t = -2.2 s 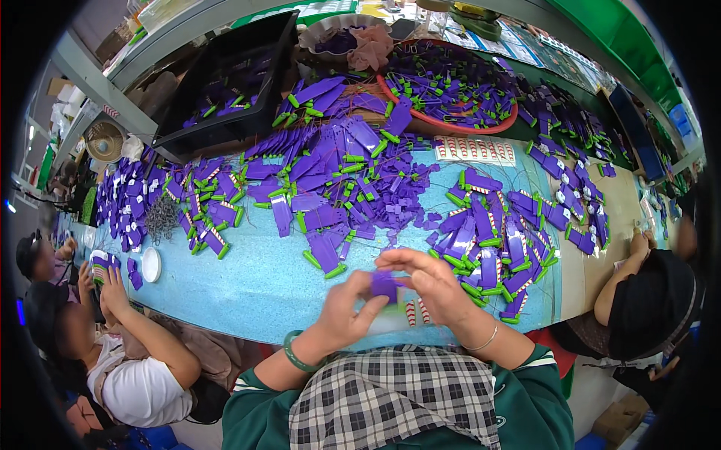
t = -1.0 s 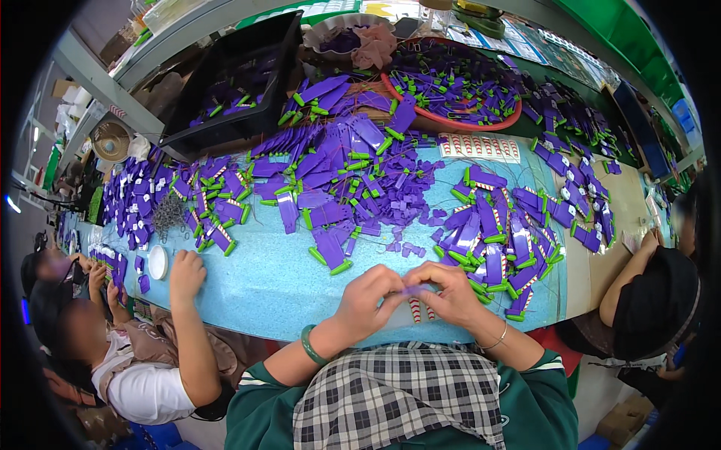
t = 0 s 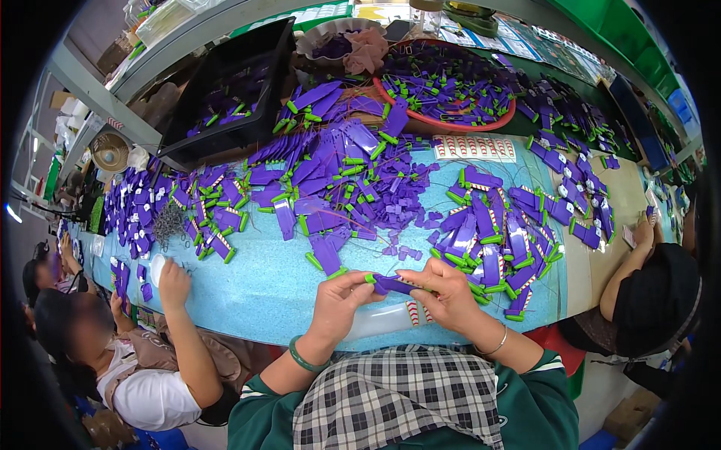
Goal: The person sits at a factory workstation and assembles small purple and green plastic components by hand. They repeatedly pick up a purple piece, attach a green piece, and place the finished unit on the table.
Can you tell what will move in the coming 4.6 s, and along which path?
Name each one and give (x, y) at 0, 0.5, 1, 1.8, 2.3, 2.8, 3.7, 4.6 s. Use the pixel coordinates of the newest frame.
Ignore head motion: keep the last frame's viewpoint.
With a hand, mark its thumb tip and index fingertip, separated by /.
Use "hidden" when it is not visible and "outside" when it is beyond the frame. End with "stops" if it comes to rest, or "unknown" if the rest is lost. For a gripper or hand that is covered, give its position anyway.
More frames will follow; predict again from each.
purple toy knife body with green end: (403, 287) (372, 302) (306, 272) (390, 298) (393, 302) (440, 278) (440, 269) (440, 269)
purple toy knife body with green end: (327, 256) (327, 256) (327, 256) (327, 256) (327, 256) (334, 270) (345, 292) (358, 285)
small purple blade with green tip: (376, 281) (398, 319) hidden hidden hidden hidden hidden hidden
red and white striped sticker: (413, 314) (413, 314) (413, 314) (413, 314) (413, 314) (413, 314) (386, 310) (377, 288)
small purple cap: hidden hidden (420, 241) (398, 286) (396, 296) hidden hidden hidden
left hand: (372, 287)/(380, 277) (389, 312)/(389, 305) (319, 269)/(318, 266) (401, 300)/(399, 292) (406, 302)/(406, 307) (380, 279)/(360, 261) (348, 293)/(355, 285) (371, 287)/(376, 281)
right hand: (414, 295)/(399, 275) (405, 317)/(390, 293) (423, 257)/(426, 254) (402, 290)/(407, 282) (398, 293)/(408, 288) (458, 259)/(463, 252) (393, 302)/(391, 298) (381, 291)/(385, 282)

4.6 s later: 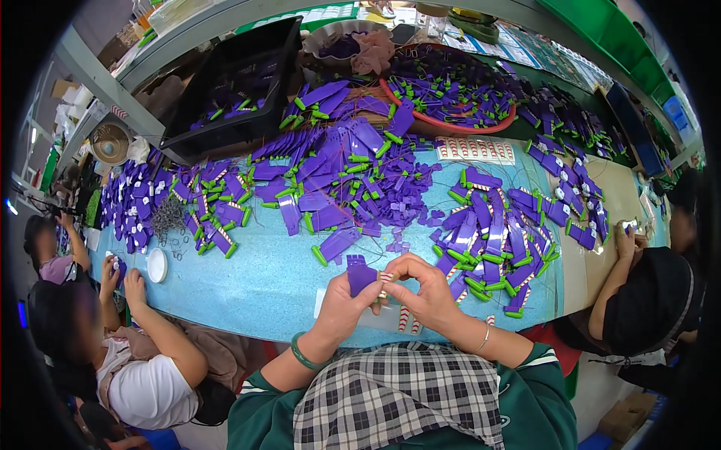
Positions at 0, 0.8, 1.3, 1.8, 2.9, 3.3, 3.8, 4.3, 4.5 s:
purple toy knife body with green end: (363, 280) (374, 274) (379, 281) (392, 294) (400, 313) (405, 302) (417, 263) (394, 262) (393, 266)
small purple blade with green tip: hidden hidden hidden hidden hidden hidden (358, 191) (380, 281) (383, 286)
red and white striped sticker: (384, 282) (390, 276) (395, 283) (383, 295) (415, 315) (415, 296) (431, 261) (405, 256) (402, 258)
left hand: (376, 283)/(381, 277) (379, 289)/(384, 259) (391, 295)/(396, 275) (392, 289)/(401, 312) (387, 315)/(393, 315) (394, 302)/(396, 298) (350, 214)/(358, 206) (383, 281)/(387, 268) (386, 285)/(388, 269)
right hand: (387, 286)/(390, 277) (388, 285)/(394, 279) (393, 285)/(406, 286) (379, 305)/(377, 285) (390, 292)/(397, 310) (420, 292)/(423, 292) (422, 275)/(415, 255) (402, 276)/(392, 260) (406, 276)/(394, 267)

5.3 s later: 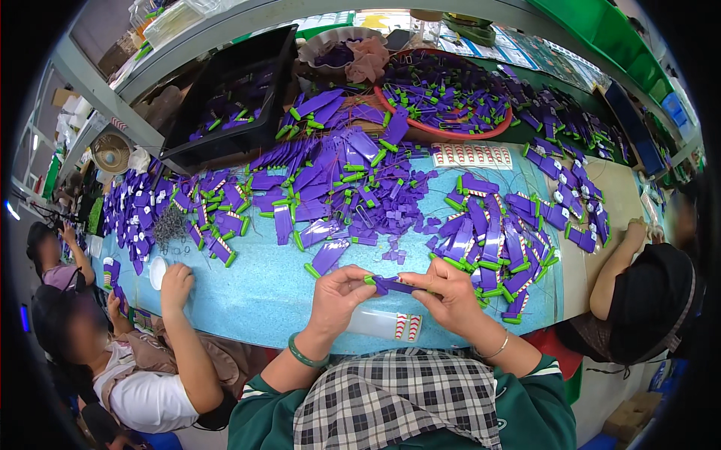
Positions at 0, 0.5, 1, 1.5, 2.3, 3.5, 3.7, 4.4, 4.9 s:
purple toy knife body with green end: (403, 287) (411, 302) (371, 296) (283, 261) (365, 281) (481, 218) hidden hidden hidden
purple toy knife body with green end: (327, 258) (327, 258) (327, 258) (327, 258) (327, 258) (333, 249) (324, 249) (367, 307) (365, 303)
small purple blade with green tip: (376, 282) (387, 302) (389, 317) hidden hidden hidden hidden hidden hidden
red and white striped sticker: (407, 280) (413, 295) (382, 295) (297, 265) hidden hidden hidden hidden hidden
red and white striped sticker: (400, 326) (400, 326) (400, 326) (400, 326) (400, 326) (400, 326) (400, 326) (394, 322) (388, 308)
small purple cap: hidden hidden hidden (404, 243) (388, 283) hidden hidden hidden hidden
left hand: (373, 290)/(372, 277) (387, 309)/(387, 301) (387, 306)/(384, 297) (298, 260)/(296, 253) (380, 279)/(376, 271) (335, 263)/(323, 252) (326, 262)/(321, 257) (367, 306)/(374, 299) (381, 313)/(382, 307)
right hand: (416, 296)/(402, 278) (421, 309)/(400, 294) (404, 300)/(394, 278) (406, 255)/(416, 248) (397, 284)/(394, 278) (478, 240)/(484, 227) (415, 315)/(418, 301) (399, 315)/(394, 313) (398, 309)/(399, 301)

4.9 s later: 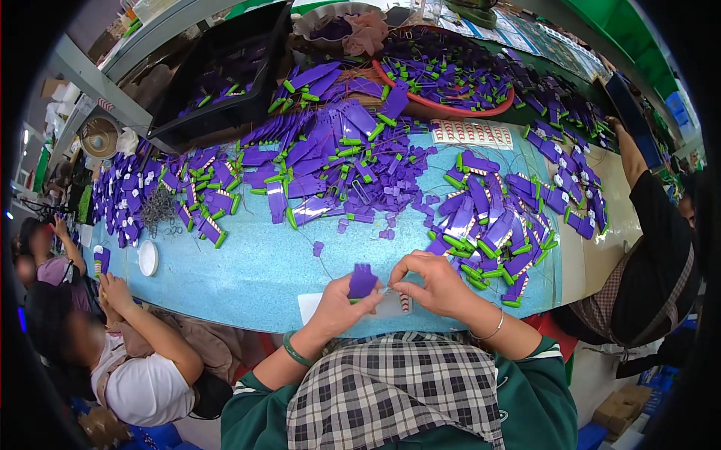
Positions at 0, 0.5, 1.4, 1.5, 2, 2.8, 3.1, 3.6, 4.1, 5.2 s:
purple toy knife body with green end: (363, 283) (362, 258) (373, 259) (376, 263) (388, 283) (387, 287) (394, 303) (397, 281) (410, 249) (409, 273)
small purple blade with green tip: hidden hidden hidden hidden hidden hidden hidden hidden (357, 180) (377, 273)
red and white striped sticker: (386, 289) (393, 260) (391, 264) (393, 264) (381, 285) (400, 297) (406, 301) (408, 278) (422, 245) (413, 268)
left hand: (378, 294)/(379, 287) (371, 267)/(376, 250) (387, 280)/(388, 251) (391, 279)/(392, 257) (390, 270)/(399, 292) (376, 290)/(381, 298) (380, 301)/(384, 306) (392, 283)/(389, 276) (355, 205)/(360, 198) (373, 282)/(376, 268)
right hand: (397, 290)/(397, 281) (389, 273)/(392, 268) (388, 272)/(397, 269) (391, 273)/(402, 271) (378, 297)/(378, 264) (390, 266)/(393, 274) (382, 276)/(392, 291) (410, 280)/(410, 269) (418, 265)/(409, 242) (419, 284)/(403, 268)

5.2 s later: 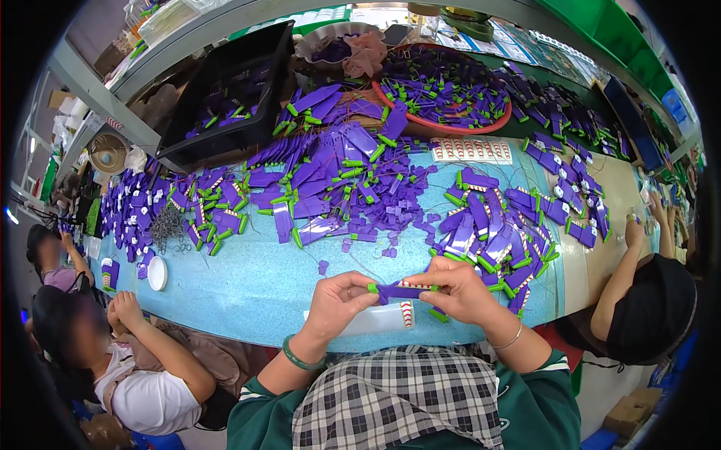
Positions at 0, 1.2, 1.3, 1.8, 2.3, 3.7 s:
purple toy knife body with green end: (410, 290) (338, 276) (345, 276) (391, 290) (390, 296) (349, 269)
red and white striped sticker: (413, 285) (351, 282) (356, 280) hidden hidden (362, 269)
small purple cap: hidden (423, 220) (422, 225) (397, 282) (394, 289) (344, 249)
left hand: (376, 298)/(379, 286) (344, 275)/(350, 269) (350, 274)/(357, 267) (398, 297)/(396, 290) (397, 301)/(394, 304) (353, 260)/(365, 257)
right hand: (421, 301)/(405, 285) (431, 228)/(433, 224) (428, 232)/(430, 227) (401, 287)/(407, 283) (395, 290)/(404, 285) (452, 241)/(451, 209)

